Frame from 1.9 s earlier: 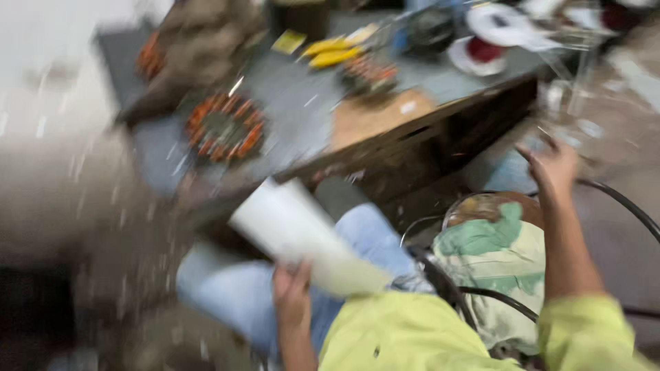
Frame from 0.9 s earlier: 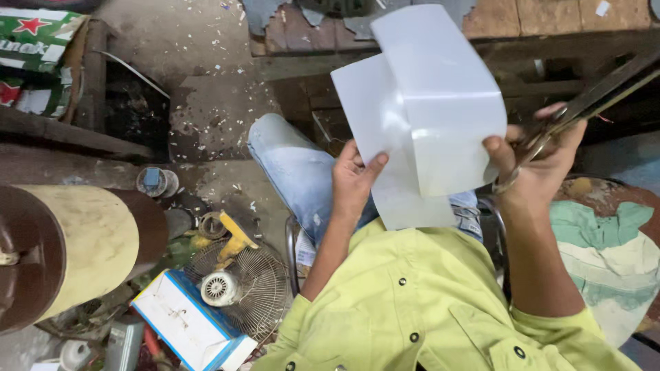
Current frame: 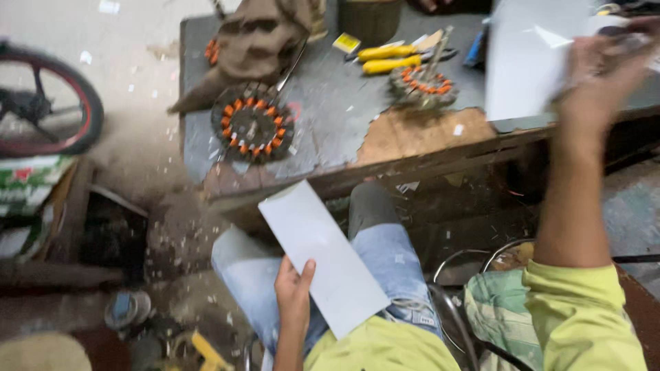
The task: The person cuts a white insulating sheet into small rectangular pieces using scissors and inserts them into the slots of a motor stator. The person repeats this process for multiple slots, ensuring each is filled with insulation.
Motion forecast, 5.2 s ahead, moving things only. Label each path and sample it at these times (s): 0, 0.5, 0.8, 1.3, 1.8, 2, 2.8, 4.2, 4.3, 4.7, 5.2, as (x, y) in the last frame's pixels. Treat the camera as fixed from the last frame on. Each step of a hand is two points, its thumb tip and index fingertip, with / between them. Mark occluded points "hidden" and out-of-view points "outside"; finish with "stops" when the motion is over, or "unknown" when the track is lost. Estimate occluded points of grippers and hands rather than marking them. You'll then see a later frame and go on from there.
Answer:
large metal scissors: (608, 43) (549, 37) (572, 81) (448, 205) (449, 193) (531, 188) outside (597, 247) (597, 246) (557, 251) (394, 149)
creased white insulating sheet: (531, 49) (469, 63) (480, 77) (480, 77) (480, 77) (480, 77) (496, 57) (358, 69) (342, 74) (329, 84) (329, 84)
smooth white insulating sheet: (323, 258) (320, 253) (340, 228) (361, 191) (369, 165) (428, 132) (636, 155) (552, 157) (550, 155) (502, 160) (312, 231)
left hand: (314, 248)/(306, 231) (312, 252)/(306, 237) (331, 236)/(323, 218) (341, 202)/(341, 183) (365, 254)/(362, 235) (384, 247)/(386, 231) (528, 88)/(530, 71) (356, 145)/(336, 96) (353, 141)/(331, 106) (369, 189)/(356, 166) (294, 219)/(286, 202)
right hand: (555, 34)/outside (510, 51)/(552, 23) (528, 121)/(572, 95) (408, 245)/(425, 222) (403, 223)/(428, 206) (465, 210)/(495, 197) (615, 234)/(657, 238) (548, 233)/(584, 229) (552, 233)/(587, 227) (510, 239)/(537, 230) (379, 192)/(404, 137)

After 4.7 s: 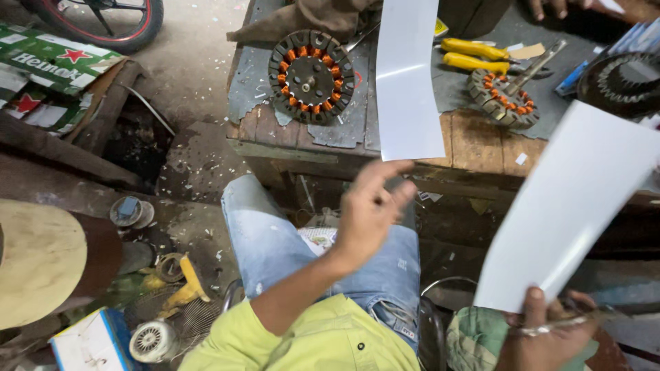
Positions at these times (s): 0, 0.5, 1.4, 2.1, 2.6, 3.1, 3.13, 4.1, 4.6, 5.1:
large metal scissors: (583, 321) (450, 155) (410, 95) (410, 95) (410, 95) (410, 95) (410, 95) (410, 95) (410, 95) (404, 87)
smooth white insulating sheet: (562, 206) (336, 207) (342, 253) (349, 255) (357, 260) (361, 238) (362, 236) (647, 91) (636, 87) (615, 92)
left hand: (413, 188)/(408, 160) (326, 191)/(323, 171) (334, 220)/(334, 195) (353, 228)/(352, 210) (331, 245)/(349, 246) (355, 237)/(355, 228) (355, 237)/(355, 228) (344, 208)/(349, 195) (345, 223)/(352, 213) (370, 173)/(398, 137)
right hand: (536, 289)/(570, 292) (420, 194)/(469, 146) (380, 225)/(371, 206) (372, 233)/(378, 209) (365, 244)/(366, 222) (380, 237)/(390, 204) (380, 235)/(386, 209) (643, 97)/outside (639, 98)/(648, 52) (412, 136)/(419, 102)

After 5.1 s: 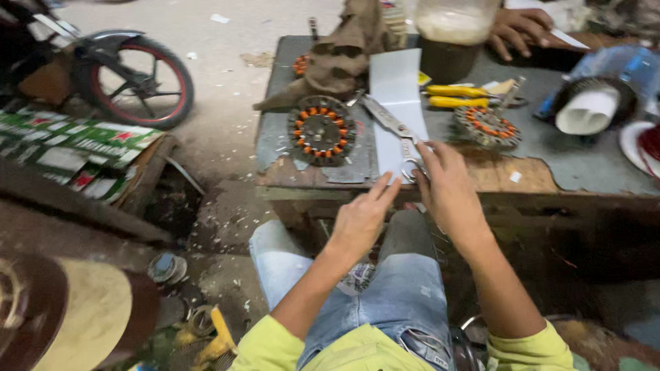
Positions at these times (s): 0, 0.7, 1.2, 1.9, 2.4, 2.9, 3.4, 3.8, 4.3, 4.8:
large metal scissors: (402, 132) (496, 207) (454, 305) (426, 310) (429, 315) (427, 310) (430, 299) (432, 297) (434, 299) (436, 286)
creased white insulating sheet: (398, 105) (400, 132) (404, 153) (418, 191) (420, 191) (417, 183) (420, 180) (422, 187) (425, 188) (434, 201)
left hand: (382, 207)/(401, 173) (393, 219)/(388, 201) (389, 218)/(390, 210) (401, 250)/(400, 237) (401, 251)/(400, 238) (404, 247)/(398, 225) (407, 256)/(401, 228) (409, 262)/(404, 232) (413, 271)/(405, 238) (414, 277)/(406, 232)
right hand: (413, 170)/(414, 142) (470, 247)/(491, 215) (435, 343)/(452, 305) (409, 345)/(417, 299) (409, 346)/(422, 302) (407, 342)/(431, 292) (411, 332)/(432, 284) (415, 328)/(433, 281) (413, 329)/(432, 283) (420, 326)/(432, 281)

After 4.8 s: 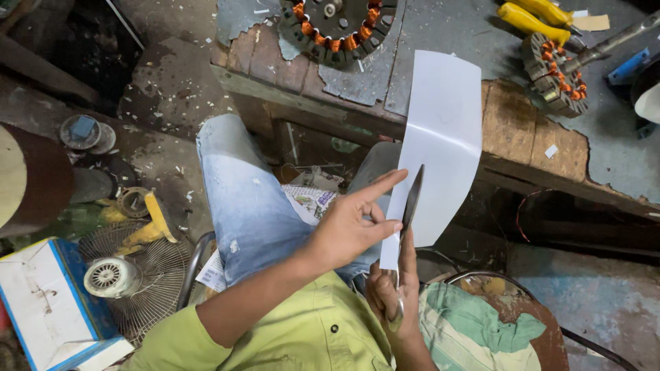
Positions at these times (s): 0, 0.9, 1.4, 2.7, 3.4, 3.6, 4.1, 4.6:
large metal scissors: (404, 232) (406, 234) (405, 234) (417, 228) (424, 228) (421, 221) (424, 223) (427, 237)
creased white insulating sheet: (441, 142) (438, 146) (444, 155) (463, 156) (472, 172) (468, 160) (475, 186) (475, 197)
left hand: (395, 229)/(402, 174) (401, 221)/(411, 164) (399, 237)/(410, 170) (401, 241)/(420, 173) (412, 243)/(429, 169) (408, 242)/(426, 170) (436, 214)/(412, 218) (430, 234)/(410, 229)
right hand: (382, 277)/(405, 229) (376, 273)/(405, 234) (374, 276)/(407, 234) (380, 279)/(417, 237) (388, 278)/(421, 234) (378, 277)/(419, 232) (380, 275)/(419, 227) (385, 281)/(429, 235)

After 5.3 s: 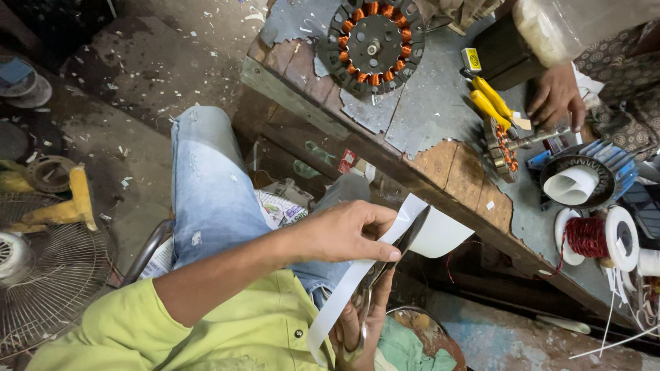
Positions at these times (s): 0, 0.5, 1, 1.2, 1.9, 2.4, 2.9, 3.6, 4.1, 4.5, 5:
large metal scissors: (383, 268) (377, 271) (373, 276) (420, 291) (591, 6) (446, 149) (425, 186) (451, 194) (375, 209) (373, 205) (384, 210)
creased white insulating sheet: (439, 233) (437, 234) (434, 244) (420, 247) (492, 60) (442, 78) stops
narrow white insulating strip: hidden hidden (346, 264) (354, 244) (342, 181) (385, 168) (360, 182) (438, 120) (434, 130) (438, 126) (445, 117)
small white insulation piece: hidden hidden hidden hidden hidden hidden hidden hidden hidden (368, 145) (387, 140)
left hand: (395, 258)/(385, 245) (389, 259)/(382, 247) (379, 256)/(370, 247) (381, 245)/(375, 240) (363, 182)/(356, 182) (374, 187)/(378, 154) (356, 145)/(358, 105) (373, 142)/(371, 128) (369, 150)/(363, 133) (372, 150)/(365, 134) (389, 142)/(385, 120)
right hand: (342, 299)/(386, 261) (341, 300)/(385, 264) (344, 306)/(386, 268) (377, 289)/(429, 271) (544, 7)/outside (383, 174)/(422, 147) (377, 217)/(406, 198) (403, 231)/(432, 200) (353, 271)/(357, 219) (351, 263)/(359, 215) (370, 264)/(359, 220)

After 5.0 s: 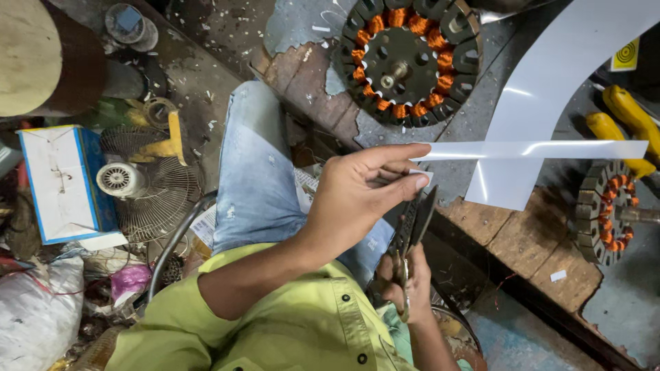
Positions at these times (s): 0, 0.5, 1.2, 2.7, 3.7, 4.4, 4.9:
large metal scissors: (407, 247) (415, 245) (440, 242) (529, 148) stops
narrow white insulating strip: (531, 149) (536, 151) (564, 144) (554, 132) stops
small white insulation piece: (421, 176) (432, 182) (482, 175) hidden (403, 149) (402, 145) (404, 152)
dark round stator with copper coils: (407, 62) (407, 62) (407, 62) (407, 62) (388, 123) (390, 125) (393, 128)
left hand: (421, 182)/(427, 147) (434, 190)/(437, 157) (483, 179)/(491, 142) (426, 216)/(436, 200) (372, 154)/(394, 101) (374, 158)/(402, 114) (376, 160)/(407, 118)
right hand: (384, 289)/(396, 228) (379, 271)/(413, 221) (400, 286)/(426, 225) (440, 231)/(448, 224) (402, 158)/(408, 149) (410, 171)/(411, 142) (418, 175)/(410, 143)

